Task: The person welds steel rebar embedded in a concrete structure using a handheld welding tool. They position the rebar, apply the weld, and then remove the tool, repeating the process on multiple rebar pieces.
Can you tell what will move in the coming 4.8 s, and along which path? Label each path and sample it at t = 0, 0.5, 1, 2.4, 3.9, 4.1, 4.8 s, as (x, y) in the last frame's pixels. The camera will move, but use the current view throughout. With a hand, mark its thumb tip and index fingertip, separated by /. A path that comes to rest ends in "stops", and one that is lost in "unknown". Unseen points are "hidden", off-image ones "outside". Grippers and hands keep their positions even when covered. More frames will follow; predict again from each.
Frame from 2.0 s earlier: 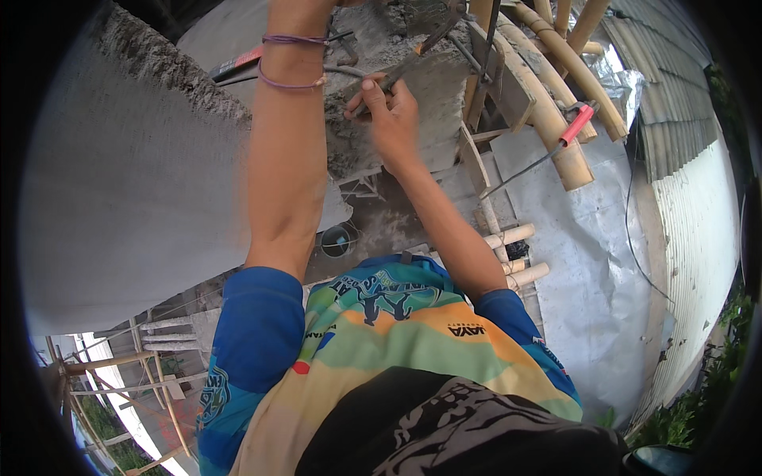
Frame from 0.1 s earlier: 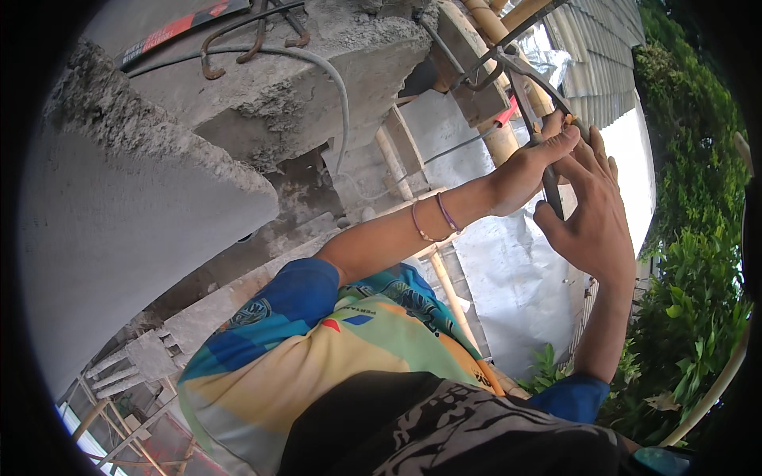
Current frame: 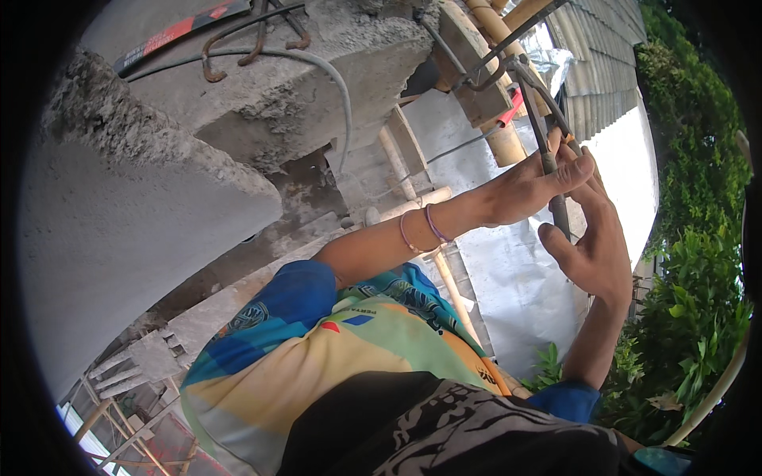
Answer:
long steel pincers with orange bands: (552, 140) (419, 84) (388, 28) (405, 10) (462, 25) (479, 27) (458, 10)
left hand: (575, 155)/(576, 144) (424, 103)/(413, 75) (399, 26)/(391, 16) outside outside unknown
right hand: (553, 235)/(548, 179) (344, 159)/(378, 95) (355, 54)/(347, 52) (359, 13)/(341, 13) (432, 15)/outside (445, 9)/outside outside

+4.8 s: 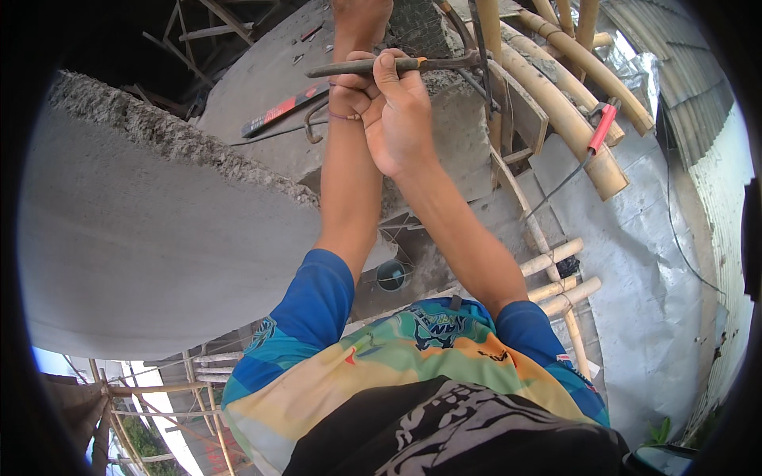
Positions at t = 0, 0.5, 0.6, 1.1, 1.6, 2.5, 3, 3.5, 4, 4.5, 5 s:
long steel pincers with orange bands: (426, 54) (418, 62) (417, 61) (424, 80) (428, 83) (429, 63) (431, 62) (429, 62) (451, 7) (443, 8) (444, 63)
left hand: outside outside outside outside outside (393, 100)/(396, 25) (384, 34)/outside (391, 31)/outside (352, 12)/outside (340, 24)/outside (346, 27)/outside
right hand: (391, 53)/(378, 56) (377, 56)/(360, 61) (375, 58)/(358, 64) (396, 89)/(389, 87) (399, 89)/(389, 87) (398, 59)/(378, 67) (400, 55)/(378, 68) (448, 159)/(456, 118) (307, 45)/(290, 29) (313, 42)/(301, 29) (301, 53)/(300, 50)

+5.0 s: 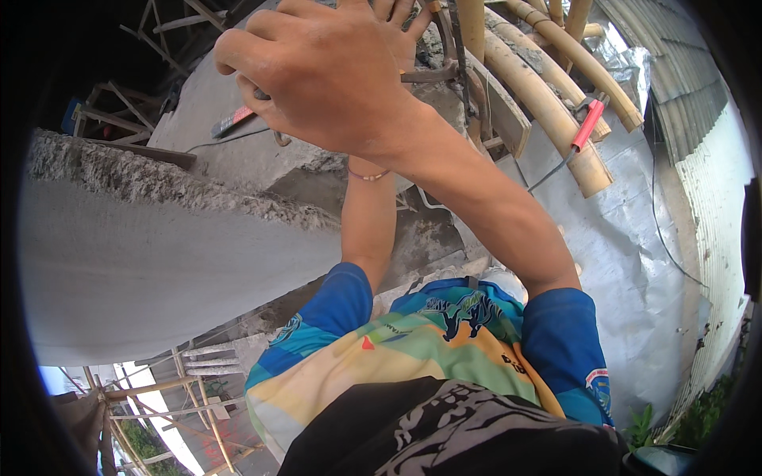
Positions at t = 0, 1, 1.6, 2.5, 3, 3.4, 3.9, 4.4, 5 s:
long steel pincers with orange bands: (414, 75) (398, 69) (401, 68) (394, 71) stops
red and black welding electrode holder: (588, 124) (588, 124) (587, 124) (643, 203) (639, 233) (634, 231) (637, 231) (633, 229) (632, 225)
left hand: (297, 40)/outside (292, 81)/outside (309, 75)/outside (295, 81)/(373, 2) (300, 80)/(374, 8) (305, 74)/(377, 10) (309, 61)/(380, 10) (315, 53)/(382, 9) (322, 44)/(384, 10)
right hand: (252, 71)/(249, 70) (581, 164)/(584, 161) (579, 117)/(591, 130) (618, 210)/(627, 187) (592, 254)/(614, 226) (584, 254)/(607, 227) (590, 254)/(614, 227) (584, 254)/(608, 226) (582, 250)/(607, 222)

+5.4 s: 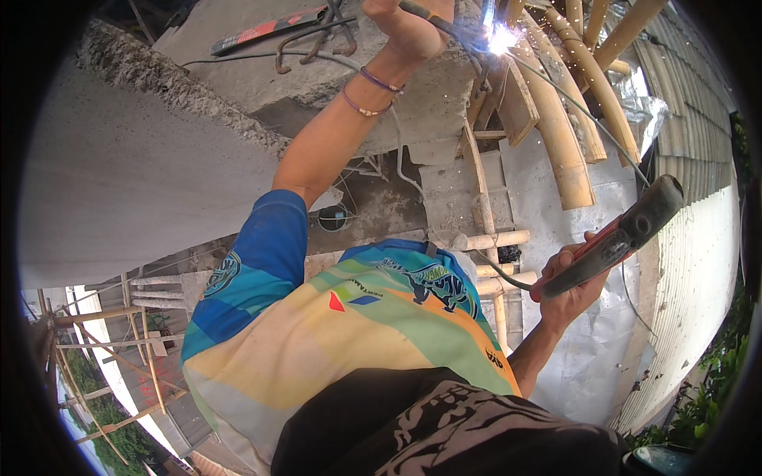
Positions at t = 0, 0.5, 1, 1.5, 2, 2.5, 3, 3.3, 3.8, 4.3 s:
long steel pincers with orange bands: (431, 18) (431, 18) (432, 17) (431, 17) (436, 19) (439, 19) (440, 18) (442, 20) (419, 30) (352, 26)
red and black welding electrode holder: (611, 242) (610, 239) (609, 238) (609, 236) (616, 277) (593, 246) (592, 251) (586, 263) (568, 300) (557, 312)
left hand: outside outside outside outside outside outside outside outside (384, 2)/(404, 22) (360, 23)/(352, 40)
right hand: (558, 250)/(586, 233) (557, 250)/(584, 233) (556, 250)/(583, 234) (560, 246)/(590, 231) (586, 256)/(618, 251) (541, 237)/(573, 229) (547, 237)/(572, 233) (547, 244)/(572, 243) (542, 279)/(562, 280) (537, 292)/(556, 294)

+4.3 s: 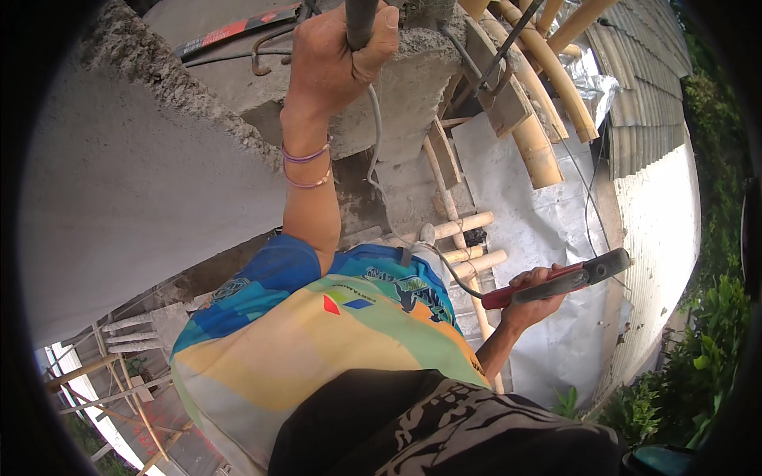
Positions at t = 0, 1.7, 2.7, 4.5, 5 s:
long steel pincers with orange bands: (361, 21) (262, 24) stops
red and black welding electrode holder: (560, 281) (590, 254) (597, 82) (578, 77) (575, 77)
left hand: (387, 19)/(371, 36) (216, 76)/(117, 101) (140, 105)/(54, 156) unknown
right hand: (540, 267)/(554, 265) (599, 239)/(602, 230) (593, 99)/(570, 74) (580, 90)/(555, 62) (576, 90)/(553, 62)

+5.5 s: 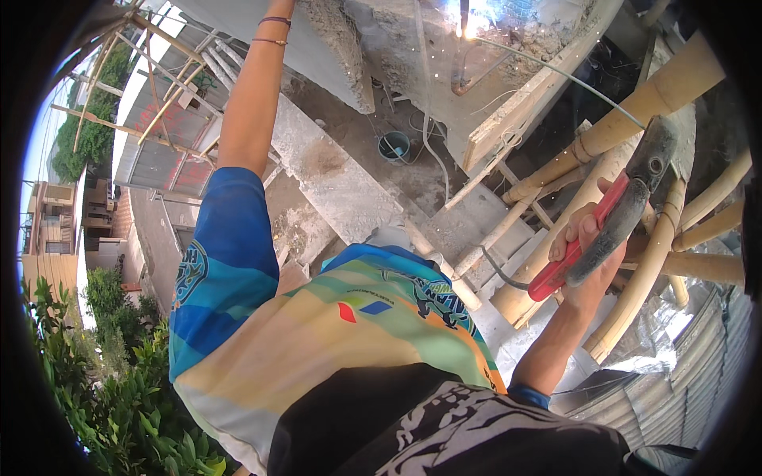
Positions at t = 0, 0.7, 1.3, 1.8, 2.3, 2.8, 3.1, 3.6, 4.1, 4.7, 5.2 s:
red and black welding electrode holder: (610, 214) (558, 330) (553, 341) (523, 335) (543, 326) (593, 286) (582, 271) stops
L-shaped rebar piece with hooked end: outside outside outside outside outside (316, 65) (318, 83) (340, 74) (337, 61) (359, 84) (454, 46)
right hand: (585, 219)/(603, 181) (583, 322)/(591, 312) (558, 335)/(563, 329) (536, 326)/(546, 324) (558, 315)/(566, 309) (608, 280)/(603, 279) (595, 259)/(600, 270) (584, 261)/(607, 276) (568, 261)/(599, 279) (563, 263)/(594, 278) (560, 260)/(591, 274)

